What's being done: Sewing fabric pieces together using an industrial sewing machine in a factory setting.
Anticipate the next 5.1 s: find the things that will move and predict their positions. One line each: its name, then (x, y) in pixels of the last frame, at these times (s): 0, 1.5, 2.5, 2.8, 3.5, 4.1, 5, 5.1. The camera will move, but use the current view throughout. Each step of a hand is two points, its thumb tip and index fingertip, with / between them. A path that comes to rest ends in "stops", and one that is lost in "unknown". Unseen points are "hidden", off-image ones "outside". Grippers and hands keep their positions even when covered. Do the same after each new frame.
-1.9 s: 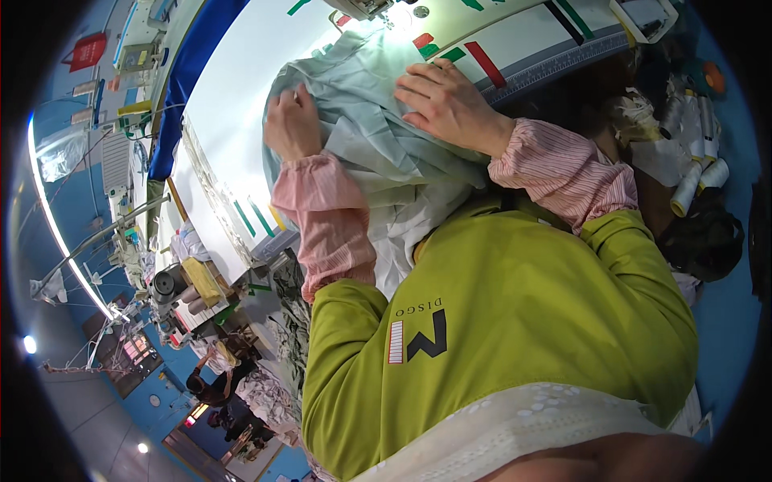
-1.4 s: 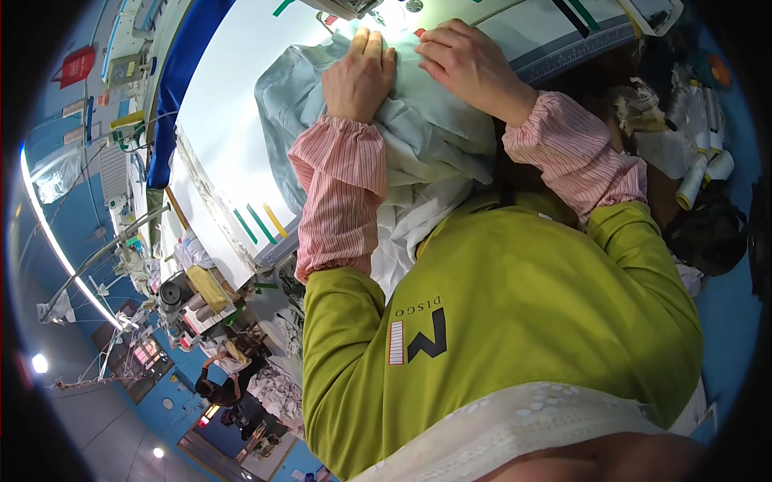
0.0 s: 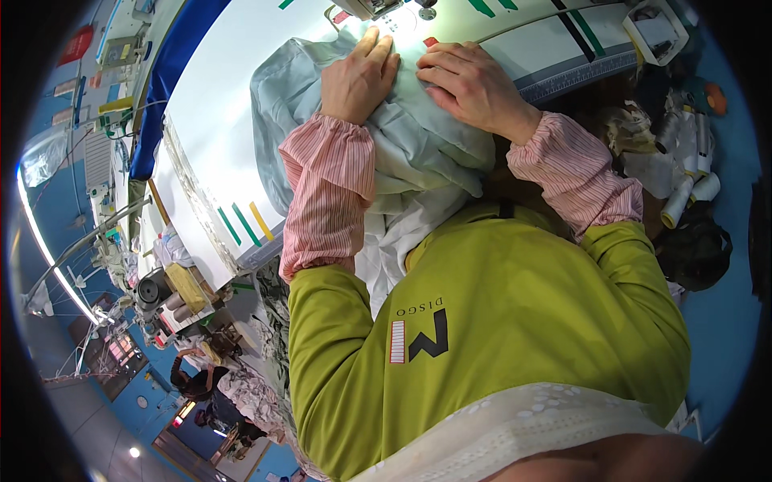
pale blue-green fabric piece: (396, 127) (399, 130) (396, 132) (393, 130) (375, 101) (395, 124) (401, 116) (401, 116)
thin white fabric strip: hidden hidden hidden hidden hidden hidden (454, 4) (424, 38)
left hand: (396, 56)/(389, 37) (370, 55)/(371, 39) (367, 58)/(369, 41) (370, 57)/(370, 40) (378, 61)/(382, 52) (376, 60)/(378, 52) (405, 74)/(405, 69) (386, 58)/(386, 51)
right hand: (432, 88)/(425, 74) (481, 148)/(482, 126) (460, 151)/(463, 152) (460, 153)/(460, 150) (385, 151)/(405, 146) (514, 10)/(513, 6) (450, 49)/(453, 43) (460, 23)/(465, 21)

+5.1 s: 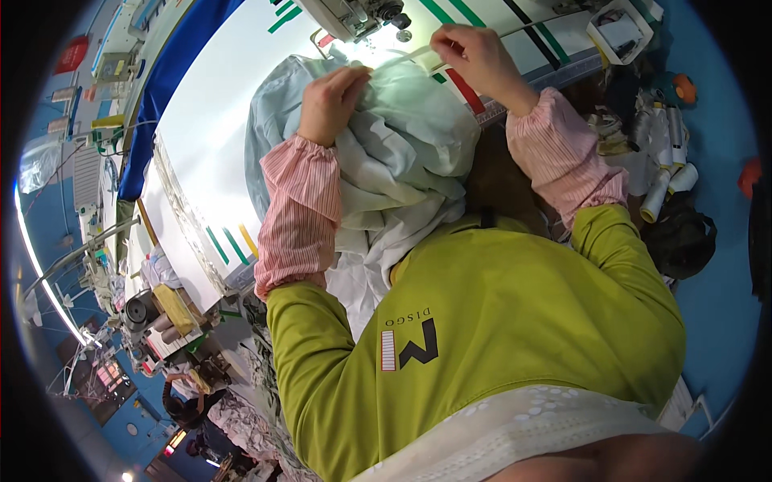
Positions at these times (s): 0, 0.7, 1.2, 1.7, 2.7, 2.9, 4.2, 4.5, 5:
pale blue-green fabric piece: (380, 133) (367, 136) (364, 136) (362, 131) (364, 134) (364, 131) (362, 133) (361, 131) (354, 143)
thin white fabric strip: (402, 59) (381, 52) (372, 61) (368, 55) (369, 58) (369, 55) (365, 53) (362, 52) (329, 65)
left hand: (367, 78)/(367, 72) (319, 100)/(338, 78) (321, 101)/(344, 78) (315, 96)/(335, 70) (313, 96)/(331, 69) (313, 97)/(330, 69) (317, 94)/(334, 68) (314, 91)/(331, 65) (304, 80)/(305, 62)
right hand: (435, 43)/(439, 41) (446, 24)/(444, 24) (402, 74)/(396, 48) (407, 64)/(415, 31) (414, 51)/(436, 11) (414, 50)/(435, 12) (403, 53)/(406, 38) (411, 113)/(409, 100) (433, 131)/(419, 120)

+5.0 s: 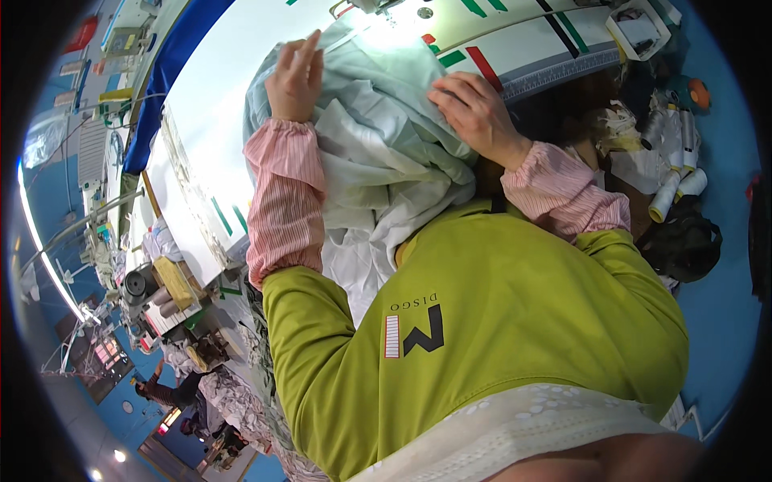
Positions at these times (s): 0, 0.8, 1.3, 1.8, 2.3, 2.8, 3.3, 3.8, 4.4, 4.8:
pale blue-green fabric piece: (368, 114) (343, 179) (345, 187) (344, 177) (341, 189) (333, 198) (326, 207) (330, 184) stops
left hand: (320, 51)/(322, 33) (154, 227)/(136, 223) (155, 247)/(138, 244) (156, 245)/(141, 239) (179, 272)/(169, 268) (215, 293)/(209, 294) (215, 285)/(208, 286) (214, 274)/(207, 274) (210, 253)/(201, 252) (207, 242)/(196, 242)

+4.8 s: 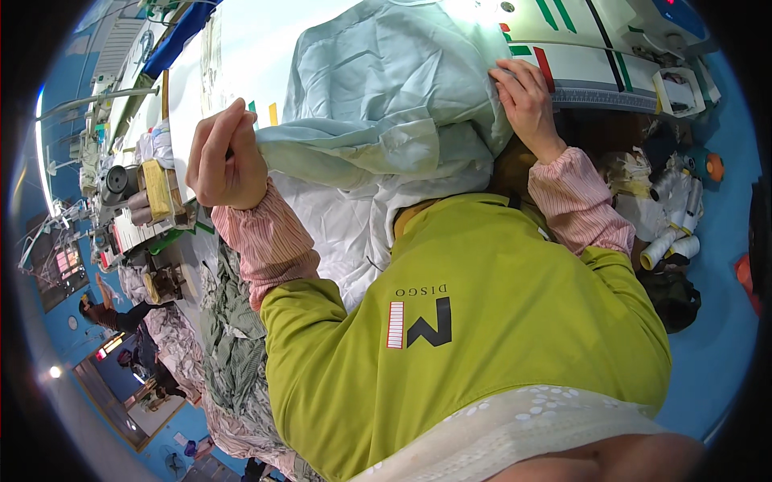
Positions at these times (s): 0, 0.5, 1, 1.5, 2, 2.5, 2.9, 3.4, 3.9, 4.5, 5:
pale blue-green fabric piece: (386, 102) (385, 110) (438, 97) (444, 85) (443, 88) (436, 107) (451, 95) (436, 113) (469, 156) (473, 171) (476, 168)
left hand: (240, 108)/(233, 98) (257, 72)/(247, 61) (462, 21)/(465, 16) (456, 29)/(462, 19) (458, 26)/(461, 20) (459, 58)/(461, 51) (461, 54)/(470, 44) (409, 58)/(414, 50) (416, 152)/(411, 139) (430, 169)/(429, 151) (432, 173)/(425, 161)
right hand: (502, 84)/(496, 71) (501, 83)/(496, 70) (499, 88)/(494, 73) (501, 93)/(493, 74) (498, 93)/(493, 77) (511, 124)/(507, 116) (525, 144)/(522, 135) (426, 138)/(427, 130) (518, 140)/(509, 137) (520, 178)/(518, 160) (527, 176)/(536, 169)

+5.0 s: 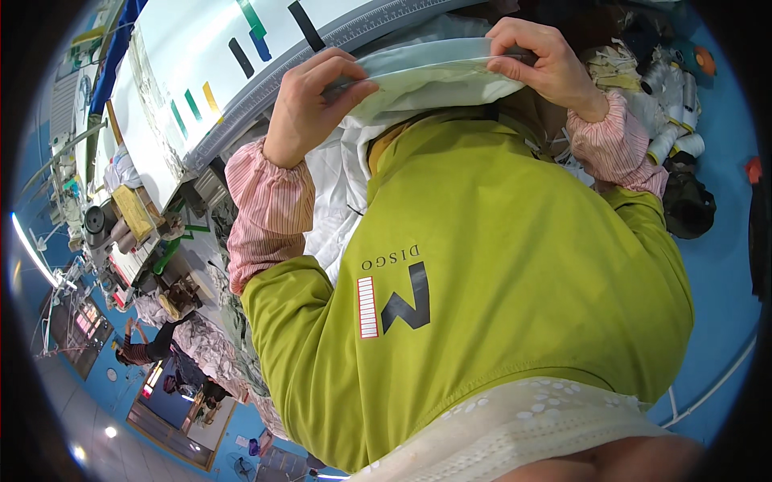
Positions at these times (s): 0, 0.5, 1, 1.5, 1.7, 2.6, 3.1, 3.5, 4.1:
pale blue-green fabric piece: (425, 70) (434, 70) (436, 72) (431, 82) (411, 76) (418, 29) (417, 26) outside outside
left hand: (375, 90)/(363, 78) (375, 88)/(354, 97) (379, 91)/(363, 90) (344, 89)/(338, 83) (267, 66)/(267, 65) (201, 28)/(203, 32) (195, 41)/(197, 45) (171, 21)/(181, 21) outside
right hand: (490, 67)/(499, 58) (498, 82)/(512, 79) (504, 82)/(521, 86) (510, 147)/(526, 125) (514, 124)/(525, 111) (583, 31)/(587, 31) (584, 23)/(592, 26) unknown

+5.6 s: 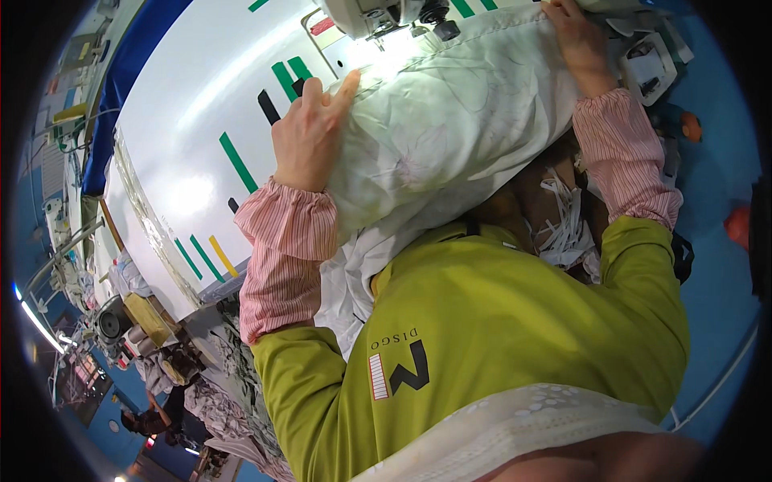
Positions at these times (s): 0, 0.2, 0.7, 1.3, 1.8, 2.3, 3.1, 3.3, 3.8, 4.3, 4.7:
pale blue-green fabric piece: (440, 120) (447, 117) (443, 113) (434, 124) (398, 146) (395, 146) (411, 141) (430, 134) (433, 122) (426, 120) (425, 118)
left hand: (326, 112)/(355, 78) (320, 111)/(352, 77) (317, 113)/(341, 82) (328, 107)/(347, 80) (324, 103)/(335, 84) (323, 87)/(324, 80) (336, 87)/(340, 78) (366, 73)/(370, 64) (365, 51)/(364, 49) (354, 42)/(342, 52) (356, 39)/(341, 50)
right hand: (551, 15)/(551, 12) (560, 25)/(559, 16) (555, 30)/(545, 8) (527, 36)/(508, 10) (385, 86)/(360, 76) (383, 84)/(353, 76) (392, 73)/(365, 66) (431, 67)/(413, 59) (424, 47)/(419, 41) (421, 27)/(425, 23) (419, 22)/(406, 10)

